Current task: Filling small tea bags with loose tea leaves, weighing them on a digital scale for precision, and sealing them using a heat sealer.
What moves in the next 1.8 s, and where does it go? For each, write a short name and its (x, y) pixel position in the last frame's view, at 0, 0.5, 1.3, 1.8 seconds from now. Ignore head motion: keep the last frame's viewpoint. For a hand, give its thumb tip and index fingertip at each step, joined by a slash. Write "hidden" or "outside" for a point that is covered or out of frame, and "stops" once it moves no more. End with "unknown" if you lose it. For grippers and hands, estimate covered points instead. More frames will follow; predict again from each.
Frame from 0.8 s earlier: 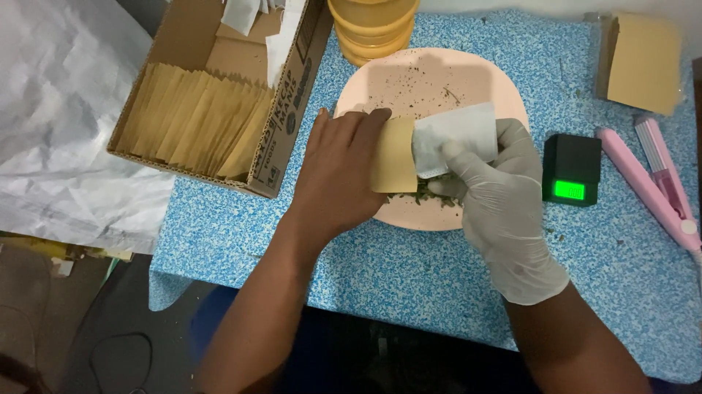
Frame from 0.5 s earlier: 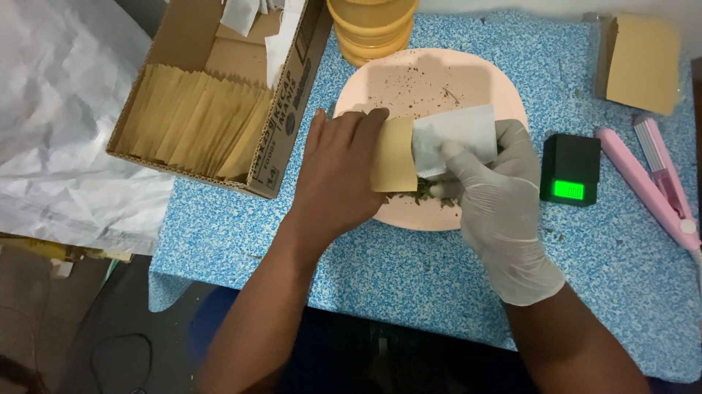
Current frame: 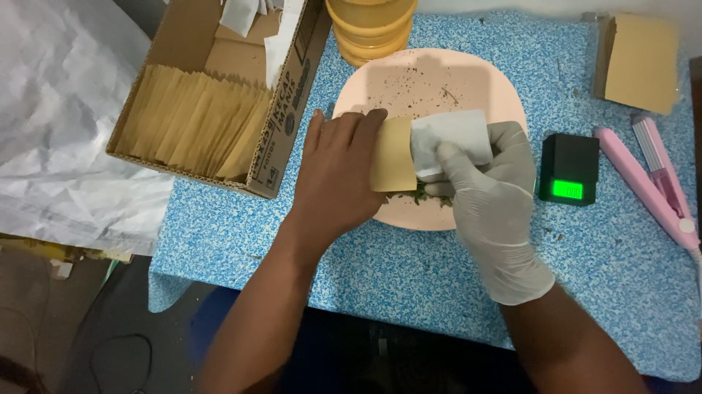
white filled tea bag: (448, 141) (443, 141) (438, 146) (433, 148)
right hand: (444, 144)/(465, 137) (433, 145)/(460, 142) (446, 150)/(453, 134) (429, 151)/(437, 143)

